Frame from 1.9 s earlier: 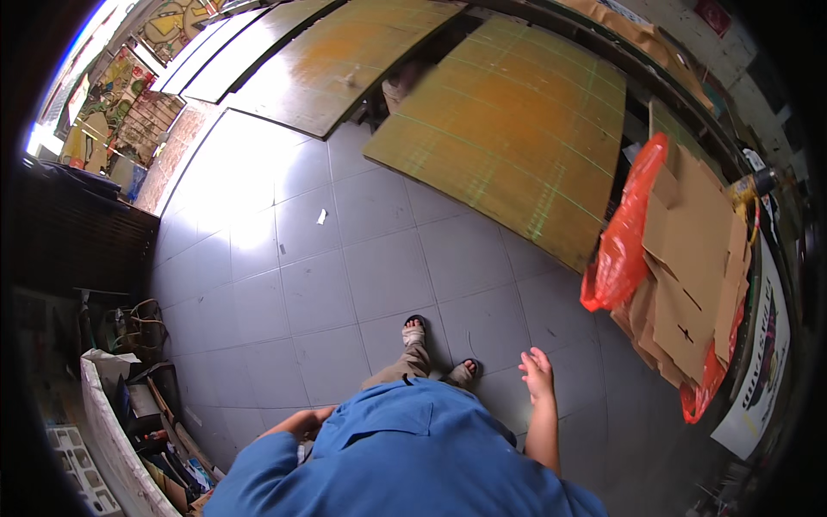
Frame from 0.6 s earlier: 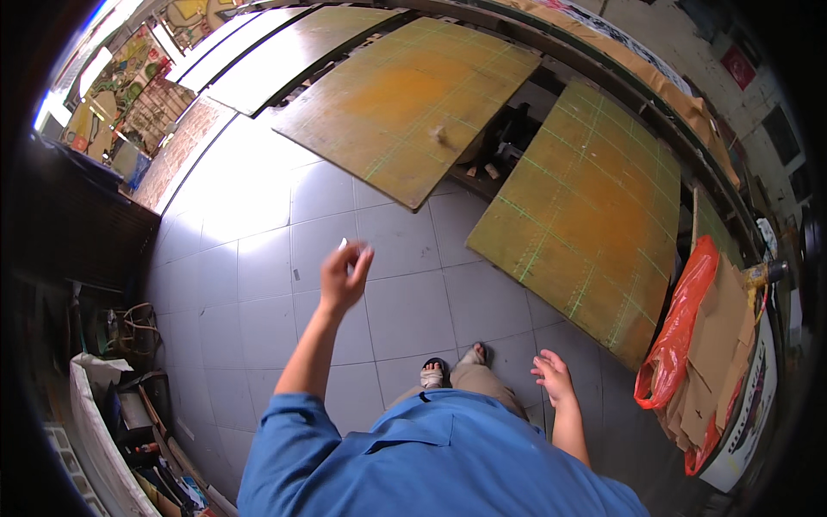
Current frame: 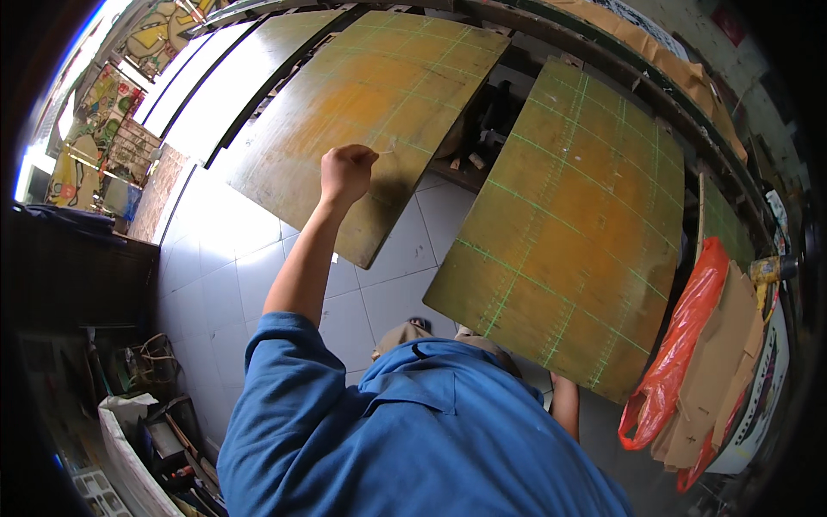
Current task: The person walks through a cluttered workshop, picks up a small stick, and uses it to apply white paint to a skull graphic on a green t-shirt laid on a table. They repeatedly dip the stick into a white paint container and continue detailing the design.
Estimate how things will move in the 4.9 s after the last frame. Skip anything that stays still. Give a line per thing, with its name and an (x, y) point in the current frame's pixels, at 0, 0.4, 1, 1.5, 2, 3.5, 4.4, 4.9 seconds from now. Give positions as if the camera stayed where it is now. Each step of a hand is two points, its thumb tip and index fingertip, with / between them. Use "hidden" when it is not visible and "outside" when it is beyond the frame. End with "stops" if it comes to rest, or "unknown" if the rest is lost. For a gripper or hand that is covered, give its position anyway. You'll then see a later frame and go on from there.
small scrap of clear tape: (384, 153) (376, 114) (470, 420) outside (501, 500) hidden hidden hidden
left hand: (373, 158)/(371, 158) (349, 124)/(361, 117) (458, 408)/(477, 419) outside/(481, 511) (497, 496)/(497, 499) outside outside outside
right hand: (557, 338)/(560, 335) (506, 360)/(512, 357) (460, 421)/(476, 421) outside (497, 501)/(509, 500) outside (268, 483)/(268, 481) (254, 461)/(255, 460)

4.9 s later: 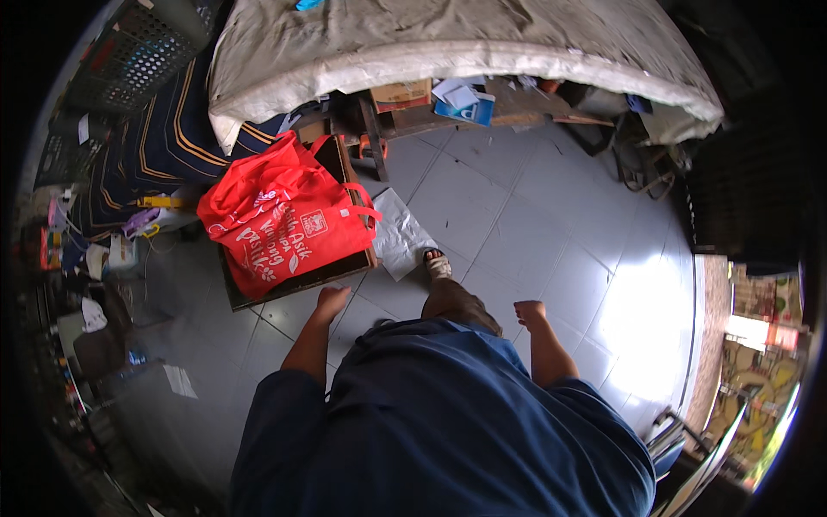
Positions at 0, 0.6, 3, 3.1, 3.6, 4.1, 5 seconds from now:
left hand: (351, 286)/(346, 297) (359, 361)/(364, 369) (211, 477)/(220, 481) (202, 474)/(212, 478) (187, 469)/(186, 462) (147, 454)/(150, 455) (103, 459)/(102, 461)
right hand: (515, 311)/(515, 311) (432, 214)/(433, 209) unknown

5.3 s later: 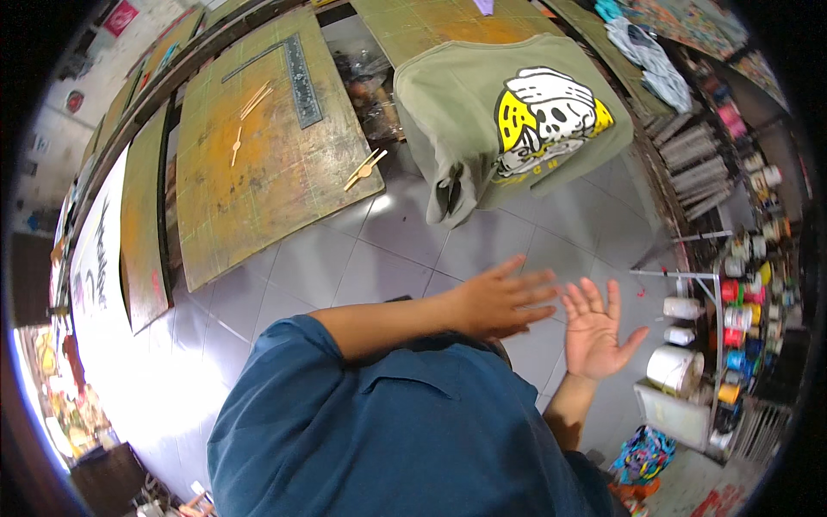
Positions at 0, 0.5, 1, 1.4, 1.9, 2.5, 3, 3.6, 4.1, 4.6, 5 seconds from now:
left hand: (515, 328)/(548, 305) (367, 187)/(361, 175) (364, 183)/(355, 177) (364, 189)/(354, 180) (363, 214)/(348, 205) (407, 410)/(403, 412) (444, 440)/(444, 440) (463, 373)/(458, 373) (411, 299)/(401, 293) (355, 195)/(346, 183) (351, 178)/(348, 176)
right hand: (651, 327)/(611, 273) (668, 226)/(630, 193) (655, 209)/(616, 182) (646, 206)/(608, 181) (585, 177)/(548, 168) (492, 269)/(476, 271) (542, 371)/(530, 364) (637, 306)/(626, 299) (651, 248)/(642, 241) (631, 142)/(619, 131) (613, 100)/(593, 88)

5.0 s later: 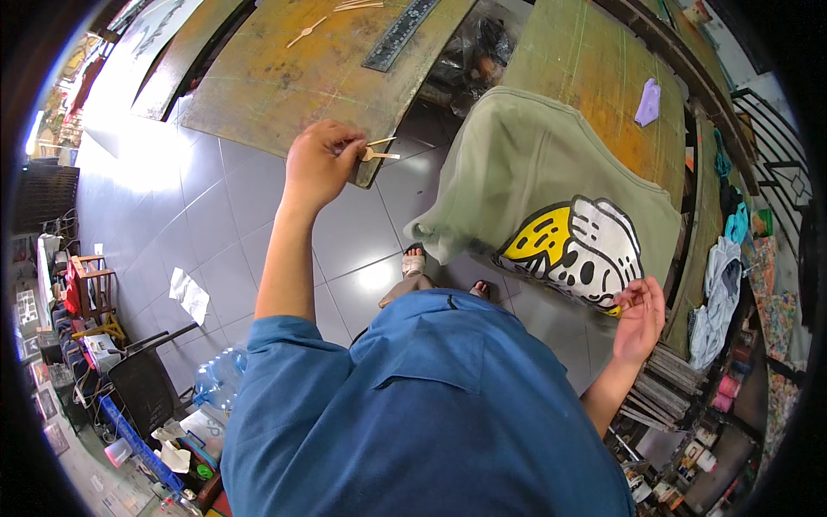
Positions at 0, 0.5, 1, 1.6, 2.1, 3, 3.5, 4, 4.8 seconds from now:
thin wooden stick: (376, 142) (368, 139) (508, 199) (648, 287) (651, 270) (586, 222) stops
left hand: (358, 144)/(359, 139) (351, 140)/(347, 137) (496, 209)/(498, 182) (606, 178)/(600, 165) (591, 125)/(583, 107) (595, 184)/(602, 129) (598, 186)/(598, 136) stops
right hand: (648, 303)/(646, 275) (639, 294)/(635, 271) (615, 297)/(620, 275) (642, 287)/(640, 274) (640, 277)/(644, 261) (588, 235)/(592, 229) stops

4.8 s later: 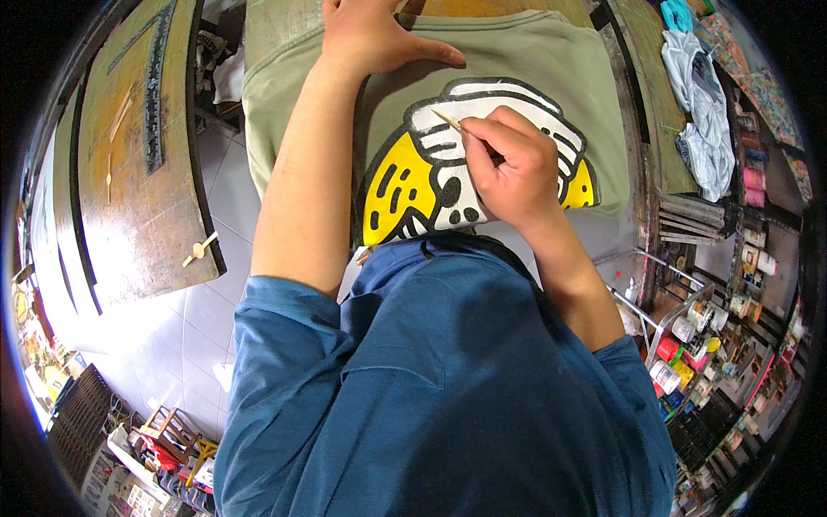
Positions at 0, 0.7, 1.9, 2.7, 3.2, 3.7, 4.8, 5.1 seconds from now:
thin wooden stick: (448, 121) (446, 120) (449, 122) (520, 117) (516, 123) (492, 155) (494, 158) (502, 137)
left hand: (450, 62)/(407, 15) (449, 59)/(406, 13) (445, 60)/outside (442, 61)/outside (443, 61)/outside (444, 61)/outside (444, 66)/outside (445, 59)/(418, 3)
right hand: (465, 129)/(462, 123) (462, 128)/(459, 122) (468, 126)/(464, 122) (530, 132)/(523, 120) (527, 132)/(520, 126) (494, 153)/(498, 150) (501, 159)/(502, 158) (512, 142)/(508, 138)

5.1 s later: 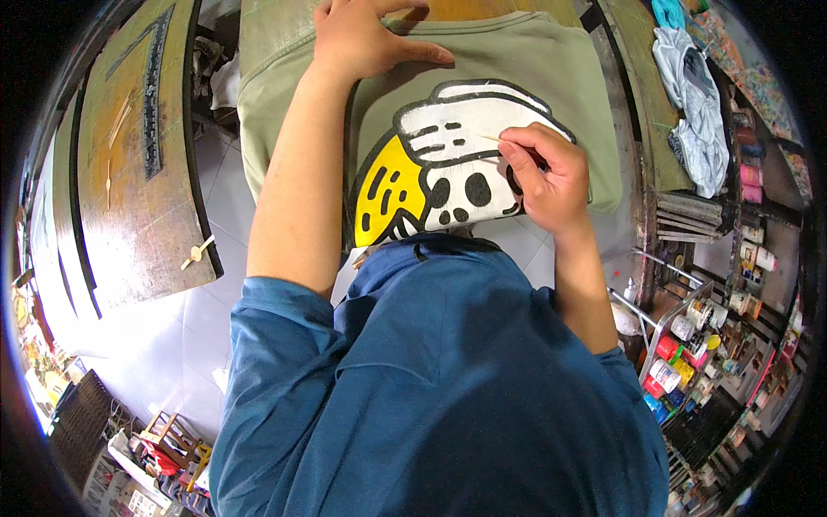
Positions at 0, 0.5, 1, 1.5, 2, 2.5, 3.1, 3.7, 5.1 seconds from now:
thin wooden stick: (492, 138) (523, 125) (430, 157) (429, 160) (431, 161) (610, 178) (637, 173) (574, 373) (520, 485)
left hand: (437, 62)/(410, 7) (445, 55)/(415, 5) (447, 51)/(408, 9) (448, 52)/(408, 9) (446, 54)/(405, 13) (416, 60)/(393, 4) (421, 22)/(383, 2) outside (588, 356)/(581, 343)
right hand: (502, 143)/(498, 139) (517, 135)/(516, 121) (438, 170)/(441, 176) (434, 169)/(435, 176) (438, 171)/(443, 178) (608, 191)/(604, 182) (633, 192)/(639, 176) (568, 381)/(570, 369) (520, 484)/(520, 482)

